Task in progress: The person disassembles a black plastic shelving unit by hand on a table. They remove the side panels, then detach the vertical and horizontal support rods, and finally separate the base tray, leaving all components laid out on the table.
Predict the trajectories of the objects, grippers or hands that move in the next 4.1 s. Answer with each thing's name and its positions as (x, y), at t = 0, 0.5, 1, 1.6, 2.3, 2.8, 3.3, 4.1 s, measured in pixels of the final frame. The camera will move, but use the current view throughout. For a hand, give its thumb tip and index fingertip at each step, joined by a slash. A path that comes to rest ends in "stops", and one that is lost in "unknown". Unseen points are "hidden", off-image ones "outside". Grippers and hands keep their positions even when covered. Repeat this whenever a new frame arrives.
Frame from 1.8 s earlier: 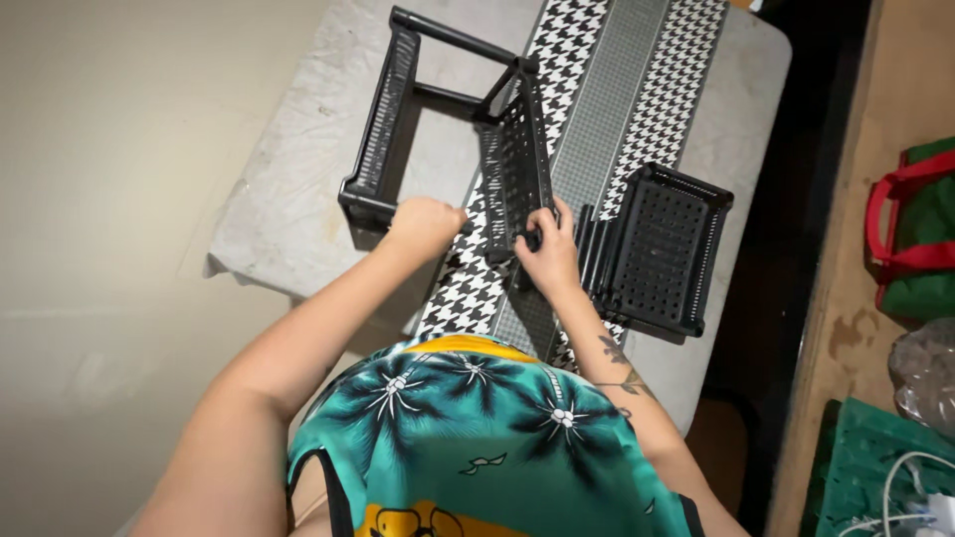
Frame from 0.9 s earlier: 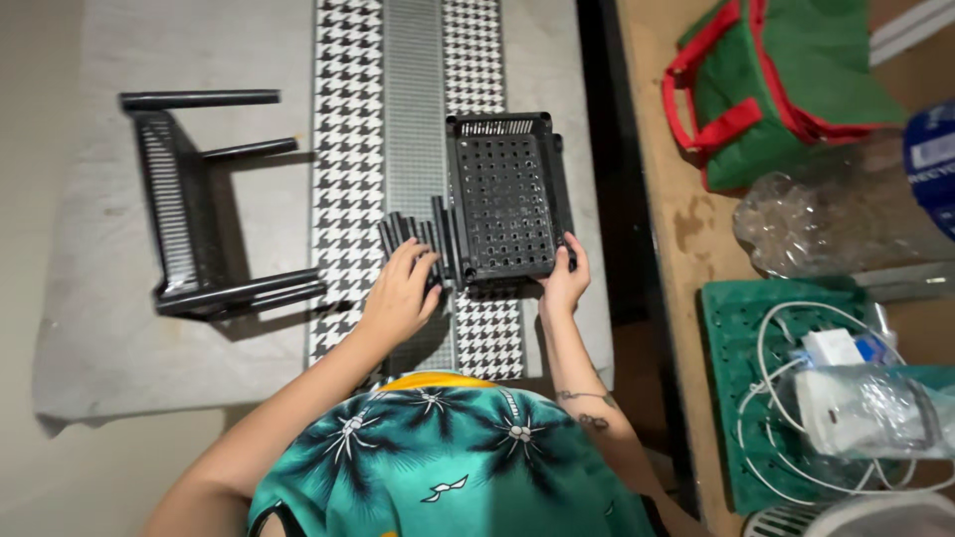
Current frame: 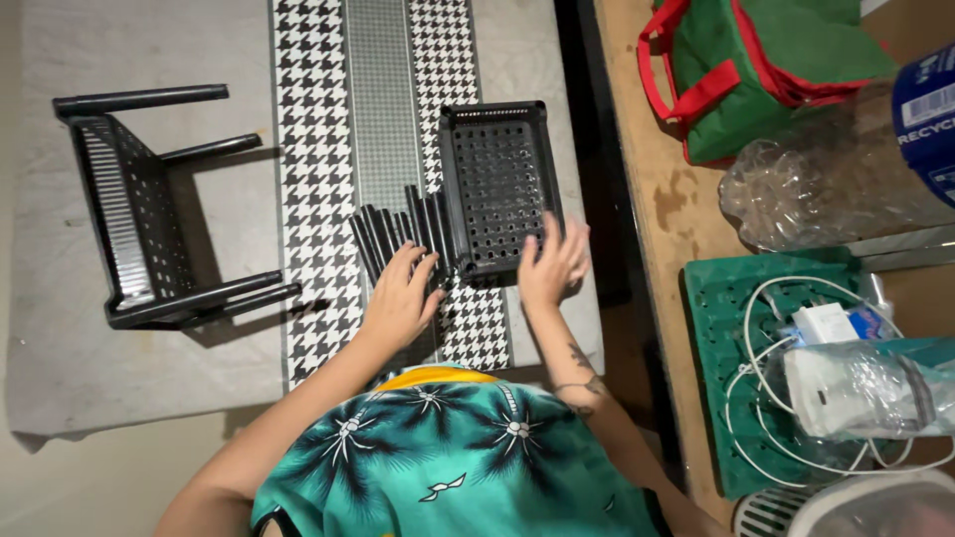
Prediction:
black perforated plastic tray: (127, 213) (127, 213) (200, 214) (197, 220) (214, 222) (202, 225) (195, 258) (170, 244)
black plastic rod: (206, 297) (206, 297) (222, 328) (218, 321) (418, 233) hidden hidden hidden
black plastic rod: (155, 97) (155, 97) (237, 117) (219, 114) (236, 116) (215, 111) (253, 254) (225, 228)
black plastic rod: (246, 304) (263, 311) (277, 316) (289, 314) (315, 305) (291, 317) (260, 290) (427, 243)
black plastic rod: (210, 149) (210, 149) (266, 168) (252, 167) (257, 166) (255, 190) (296, 333) (264, 310)
left hand: (438, 294)/(431, 255) (278, 279)/(274, 257) (205, 242)/(221, 249) (220, 245)/(233, 254) (234, 254)/(248, 261) (197, 237)/(237, 229) (197, 241)/(228, 247) (183, 250)/(203, 250)
right hand: (529, 239)/(548, 217) (327, 291)/(306, 262) (261, 314)/(250, 293) (275, 313)/(272, 290) (435, 247)/(438, 213) (323, 314)/(305, 300) (299, 284)/(266, 270) (426, 254)/(424, 232)

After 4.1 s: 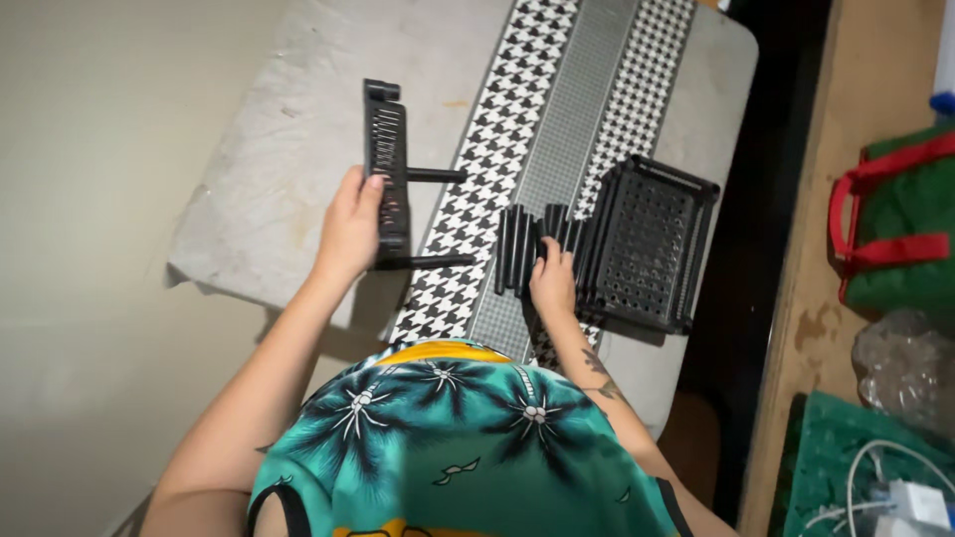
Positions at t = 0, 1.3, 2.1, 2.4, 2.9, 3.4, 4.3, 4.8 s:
black perforated plastic tray: (386, 172) (398, 157) (398, 168) (418, 160) (429, 157) (440, 182) (454, 196) (453, 175)
black plastic rod: (436, 176) hidden (443, 284) (446, 270) (453, 250) (451, 276) (461, 293) (457, 276)
black plastic rod: (437, 261) (420, 269) (566, 257) stops
left hand: (376, 177)/(385, 183) (395, 195)/(391, 184) (382, 169)/(402, 181) (383, 177)/(404, 181) (405, 170)/(416, 177) (408, 192)/(420, 197) (426, 218)/(429, 213) (420, 204)/(429, 203)
right hand: (540, 262)/(546, 241) (433, 276)/(435, 261) (465, 302)/(461, 266) (461, 287)/(473, 266) (462, 264)/(459, 240) (462, 271)/(442, 277) (468, 275)/(450, 295) (457, 285)/(452, 266)

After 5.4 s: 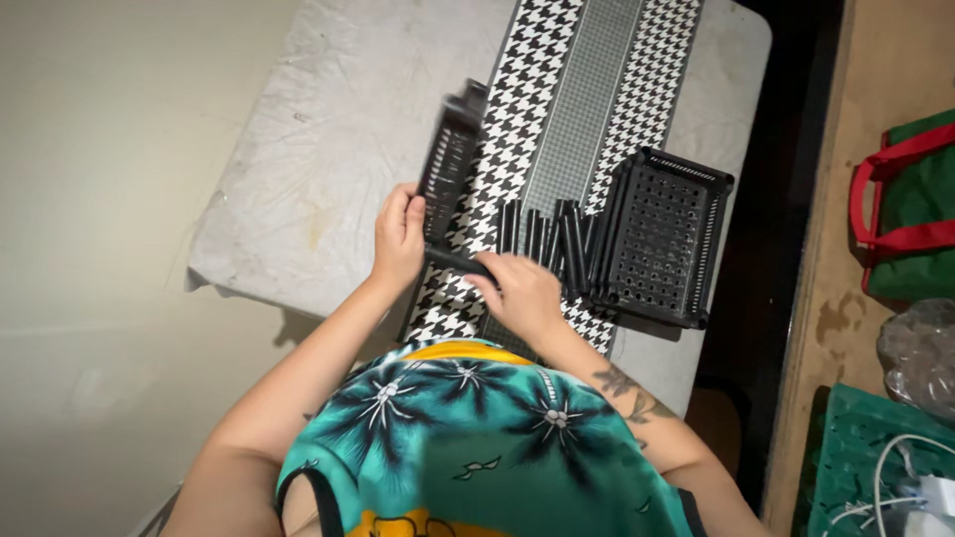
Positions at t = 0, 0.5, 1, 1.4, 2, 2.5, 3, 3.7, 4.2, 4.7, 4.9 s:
black perforated plastic tray: (449, 167) (456, 165) (475, 168) (484, 196) (625, 219) (911, 286) (925, 310) (884, 275) (657, 211) (290, 100) (281, 72)
black plastic rod: (466, 265) (513, 264) (529, 247) (524, 247) hidden hidden hidden hidden hidden hidden hidden
left hand: (419, 196)/(426, 194) (421, 187)/(417, 180) (411, 256)/(408, 235) (401, 277)/(415, 264) (438, 287)/(456, 277) (618, 312)/(638, 306) (658, 293)/(627, 243) (628, 275)/(615, 227) (462, 199)/(461, 172) (296, 218)/(283, 203) (333, 249)/(319, 213)
right hand: (469, 276)/(478, 254) (518, 266)/(504, 262) (512, 276)/(531, 232) (486, 281)/(492, 248) (565, 274)/(578, 268) (677, 323)/(699, 304) (719, 326)/(748, 319) (711, 318)/(711, 304) (559, 262)/(572, 230) (411, 198)/(420, 184) (405, 177)/(417, 163)

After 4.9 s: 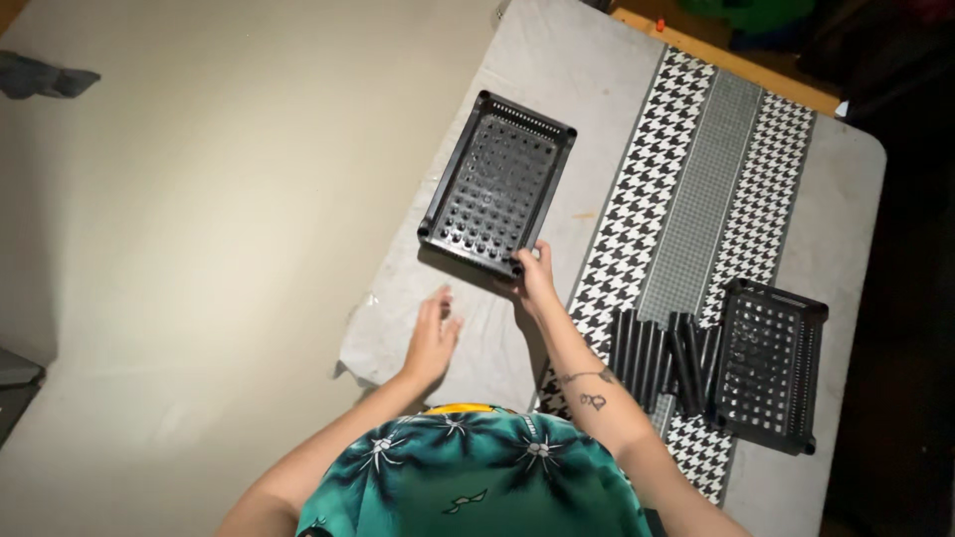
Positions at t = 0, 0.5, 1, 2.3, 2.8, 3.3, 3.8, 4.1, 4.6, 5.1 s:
black perforated plastic tray: (497, 182) (507, 182) (447, 157) stops
black perforated plastic tray: (768, 364) (768, 364) (768, 364) (577, 260) (501, 302) (516, 290) (513, 287) (510, 298) stops
black plastic rod: hidden hidden hidden hidden (602, 281) (597, 276) (640, 305) (647, 288) (627, 277) (618, 266)
left hand: (458, 320)/(447, 288) (476, 330)/(470, 297) (489, 323)/(485, 298) (547, 328)/(564, 309) (495, 354)/(500, 348) (522, 362)/(524, 329) (527, 359)/(531, 332) (518, 342)/(519, 289) (517, 355)/(528, 294) (518, 355)/(529, 292)
right hand: (516, 255)/(526, 243) (529, 250)/(535, 234) (538, 249)/(545, 234) (571, 350)/(567, 331) (587, 319)/(581, 306) (589, 310)/(606, 291) (608, 307)/(619, 302) (617, 292)/(625, 286) (600, 290)/(611, 284) (635, 262)/(631, 264)

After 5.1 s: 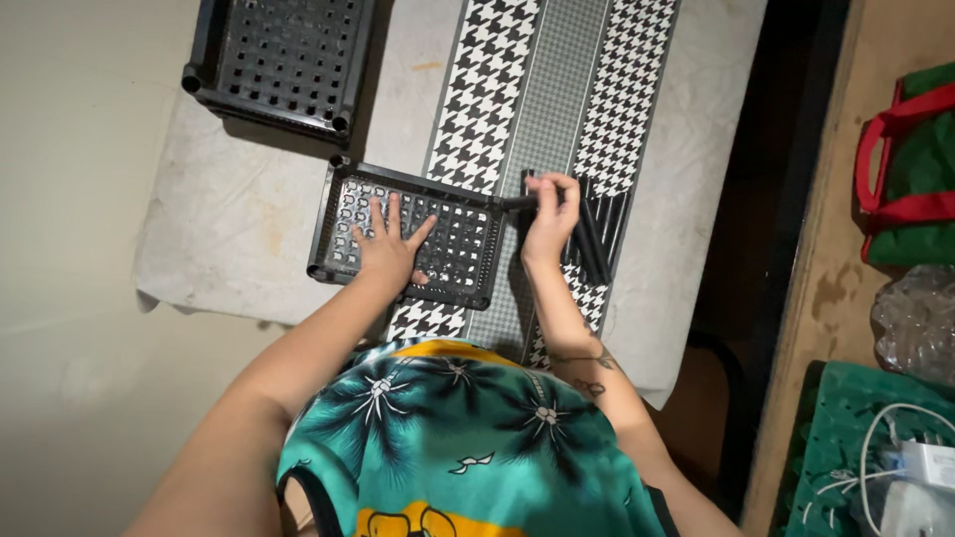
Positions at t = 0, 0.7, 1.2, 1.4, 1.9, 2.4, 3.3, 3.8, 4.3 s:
black perforated plastic tray: (407, 233) (411, 234) (410, 234) (409, 235) (410, 225) (426, 222) (429, 211) stops
black plastic rod: (525, 201) (522, 194) (527, 201) (536, 197) (558, 195) stops
black plastic rod: (532, 204) (532, 204) (532, 204) (532, 204) (532, 204) (545, 217) (534, 289) (527, 286) (521, 279)
left hand: (426, 285)/(435, 214) (425, 284)/(436, 217) (424, 284)/(432, 218) (426, 284)/(434, 219) (417, 306)/(429, 231) (437, 289)/(402, 219) (445, 279)/(418, 213) stops
right hand: (548, 184)/(543, 186) (510, 167)/(522, 197) (524, 177)/(526, 198) (526, 180)/(528, 198) (533, 236)/(540, 226) (527, 234)/(542, 221) (513, 287)/(539, 255) (522, 272)/(516, 289) (503, 287)/(510, 279)

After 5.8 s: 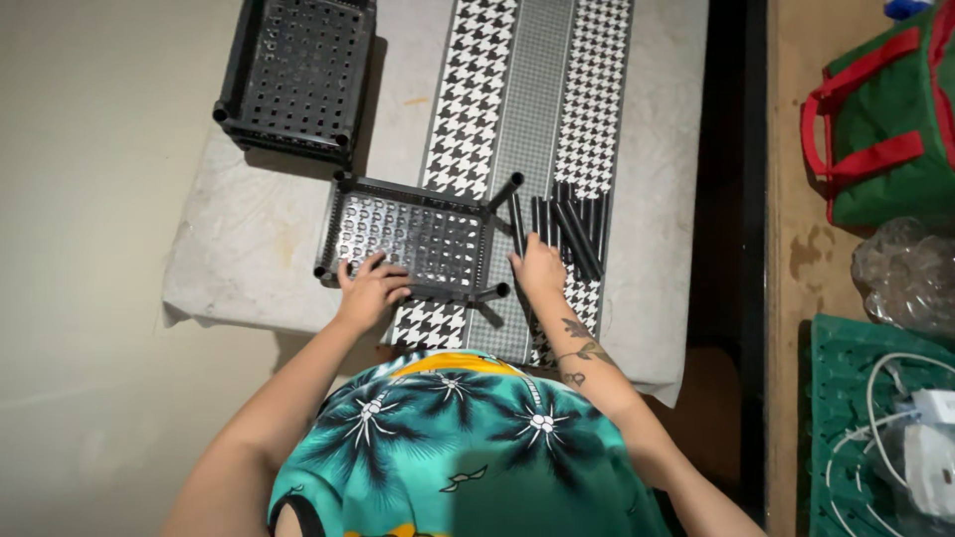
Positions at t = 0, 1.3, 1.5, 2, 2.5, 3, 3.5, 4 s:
black perforated plastic tray: (407, 240) (462, 237) (472, 232) (472, 236) (472, 231) stops
black plastic rod: (518, 227) (465, 238) (444, 258) (404, 260) (386, 261) (399, 265) (383, 261) (389, 263)
black plastic rod: (503, 194) (550, 186) (565, 176) (556, 176) stops
black plastic rod: (488, 295) (561, 281) (573, 275) (561, 274) stops
left hand: (406, 294)/(408, 284) (377, 248)/(370, 235) (393, 244)/(389, 247) (413, 265)/(415, 243) (361, 234)/(389, 237) (394, 249)/(413, 263) (362, 224)/(394, 239) (386, 238)/(401, 250)
right hand: (510, 258)/(532, 244) (443, 243)/(442, 235) (428, 258)/(430, 258) (413, 280)/(414, 277) (432, 286)/(426, 267) (431, 283)/(428, 270) (431, 283)/(428, 269) (441, 286)/(444, 267)

